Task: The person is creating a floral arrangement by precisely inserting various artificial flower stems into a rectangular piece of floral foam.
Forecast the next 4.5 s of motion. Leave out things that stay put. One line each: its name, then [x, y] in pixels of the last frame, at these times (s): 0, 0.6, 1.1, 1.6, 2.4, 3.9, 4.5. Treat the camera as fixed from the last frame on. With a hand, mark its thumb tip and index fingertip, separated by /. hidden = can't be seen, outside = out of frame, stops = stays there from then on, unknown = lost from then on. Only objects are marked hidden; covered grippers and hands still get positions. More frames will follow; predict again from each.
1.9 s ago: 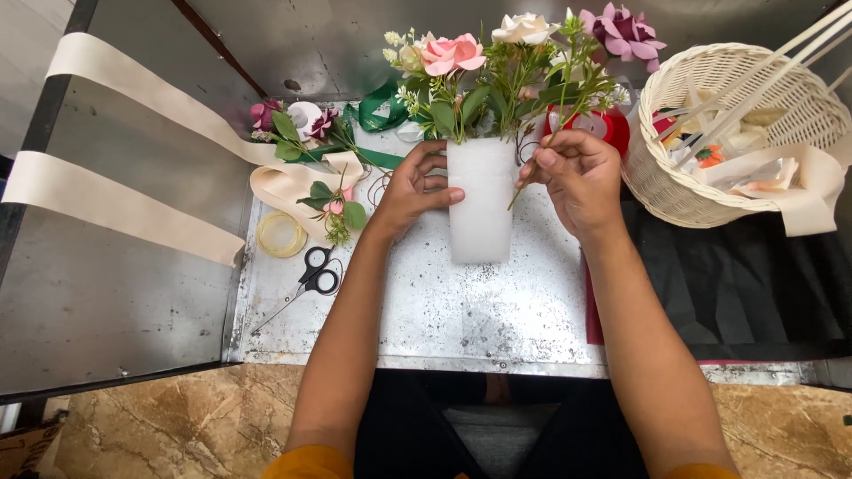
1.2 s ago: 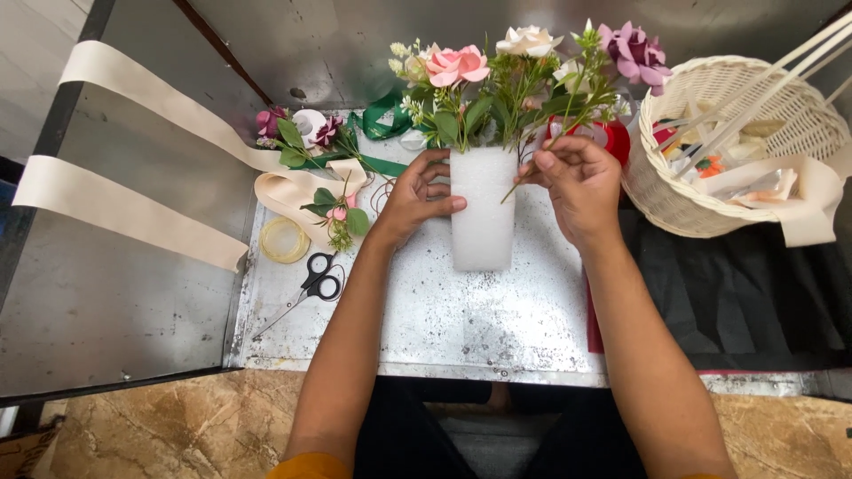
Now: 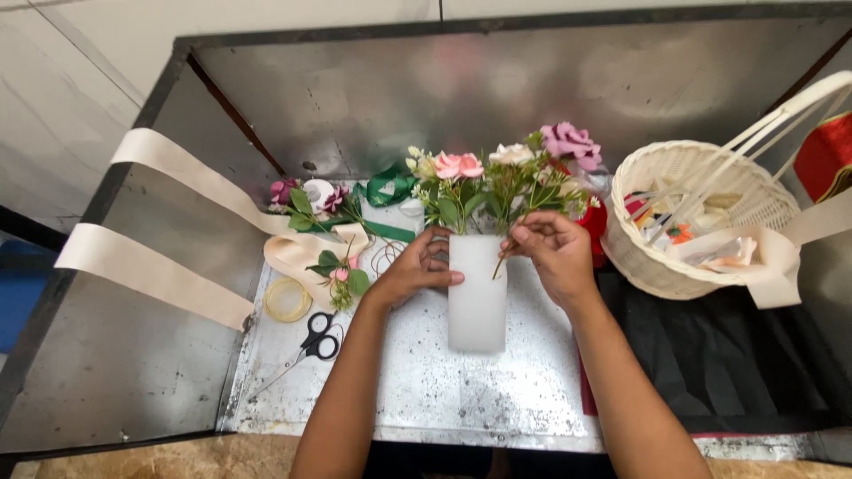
purple artificial rose stem: [564, 156] [561, 159] [558, 154] [568, 161] [572, 162] [560, 174] [539, 136]
right hand: [516, 230]/[521, 217] [517, 231]/[520, 217] [522, 229]/[520, 214] [519, 231]/[520, 219] [518, 232]/[521, 221] [508, 260]/[512, 246] [490, 201]/[505, 188]

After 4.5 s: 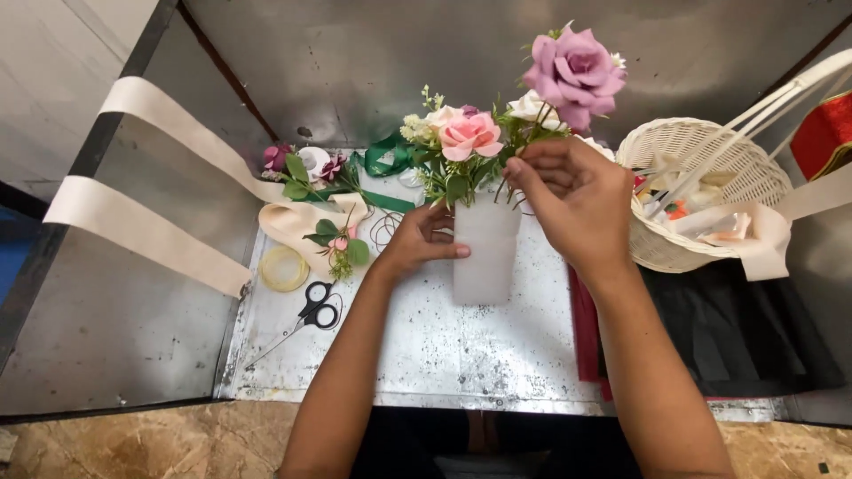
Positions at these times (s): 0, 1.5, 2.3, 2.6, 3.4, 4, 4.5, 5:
purple artificial rose stem: [568, 93] [540, 98] [531, 116] [531, 113] [546, 115] [553, 120] [557, 121] [542, 120]
right hand: [513, 161]/[528, 148] [499, 185]/[500, 173] [492, 186]/[495, 178] [494, 186]/[495, 176] [503, 186]/[505, 173] [503, 189]/[505, 178] stops

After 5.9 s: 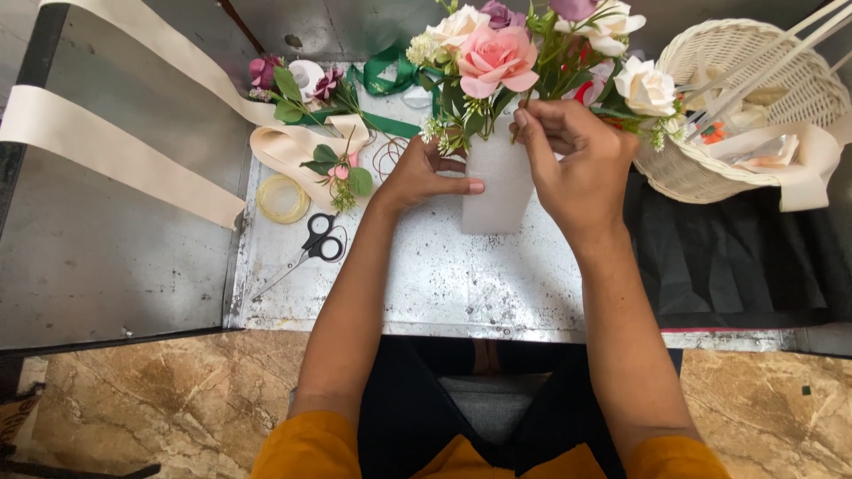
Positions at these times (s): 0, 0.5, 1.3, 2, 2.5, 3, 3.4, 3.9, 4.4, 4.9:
purple artificial rose stem: [568, 13] outside [588, 4] [542, 25] outside outside outside outside outside outside
left hand: [482, 192]/[481, 140] [483, 190]/[483, 138] [482, 192]/[482, 140] [483, 169]/[472, 110] [480, 159]/[470, 113] [482, 180]/[473, 117] [477, 181]/[471, 120] stops
right hand: [528, 112]/[527, 105] [526, 114]/[530, 101] [537, 99]/[537, 88] [527, 63]/[535, 42] [526, 58]/[529, 44] [528, 65]/[533, 50] [529, 68]/[536, 38] [530, 56]/[533, 40] [523, 63]/[526, 50] [521, 71]/[523, 63]

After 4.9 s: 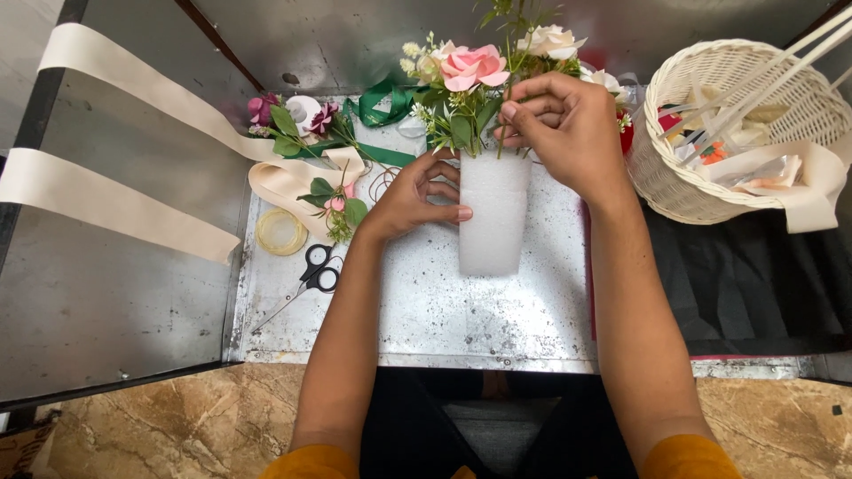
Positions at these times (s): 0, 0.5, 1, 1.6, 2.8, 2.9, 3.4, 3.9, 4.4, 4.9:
purple artificial rose stem: [518, 16] [530, 6] [532, 22] [524, 39] [526, 10] [526, 10] [513, 19] [534, 25] [532, 24] [515, 30]

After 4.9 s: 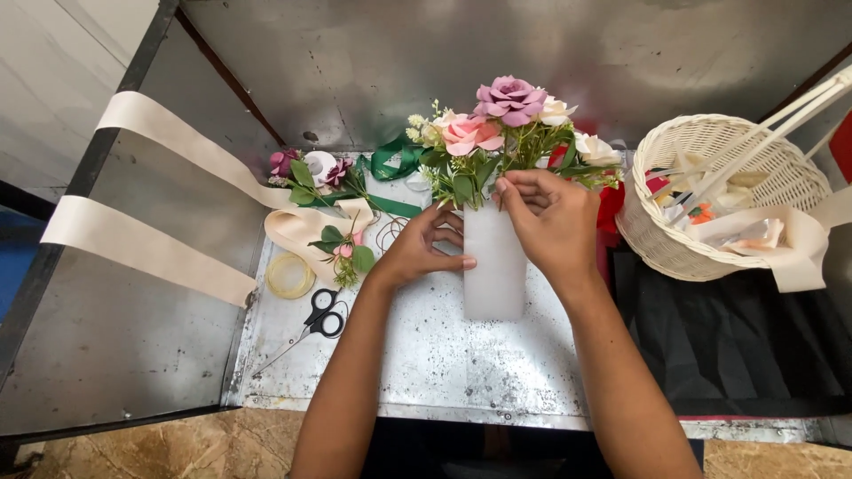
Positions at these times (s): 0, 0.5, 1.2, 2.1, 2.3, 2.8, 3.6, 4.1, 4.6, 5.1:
purple artificial rose stem: [511, 109] [526, 110] [523, 113] [523, 111] [524, 112] [515, 119] [508, 126] [511, 125] [505, 124] [513, 132]

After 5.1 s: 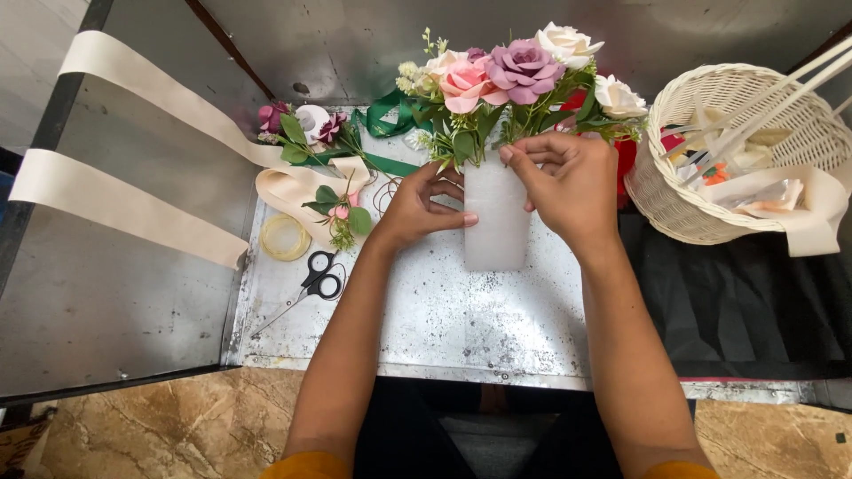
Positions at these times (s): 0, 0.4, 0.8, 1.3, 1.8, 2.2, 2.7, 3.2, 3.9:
white foam block with flowers: [495, 213] [495, 212] [494, 210] [494, 211] [479, 196] [485, 192] [493, 196] [492, 195] [491, 210]
purple artificial rose stem: [523, 79] [519, 77] [521, 78] [524, 89] [470, 48] [488, 45] [492, 43] [496, 44] [504, 55]
left hand: [471, 222]/[464, 160] [471, 220]/[463, 154] [471, 219]/[459, 154] [470, 223]/[462, 166] [459, 207]/[442, 156] [462, 202]/[448, 141] [467, 201]/[453, 144] [467, 205]/[455, 146] [463, 204]/[458, 157]
right hand: [513, 153]/[514, 146] [513, 154]/[513, 145] [511, 150]/[513, 143] [509, 157]/[510, 152] [538, 147]/[553, 174] [497, 196]/[502, 144] [505, 188]/[505, 150] [509, 185]/[508, 150] [512, 202]/[503, 163]

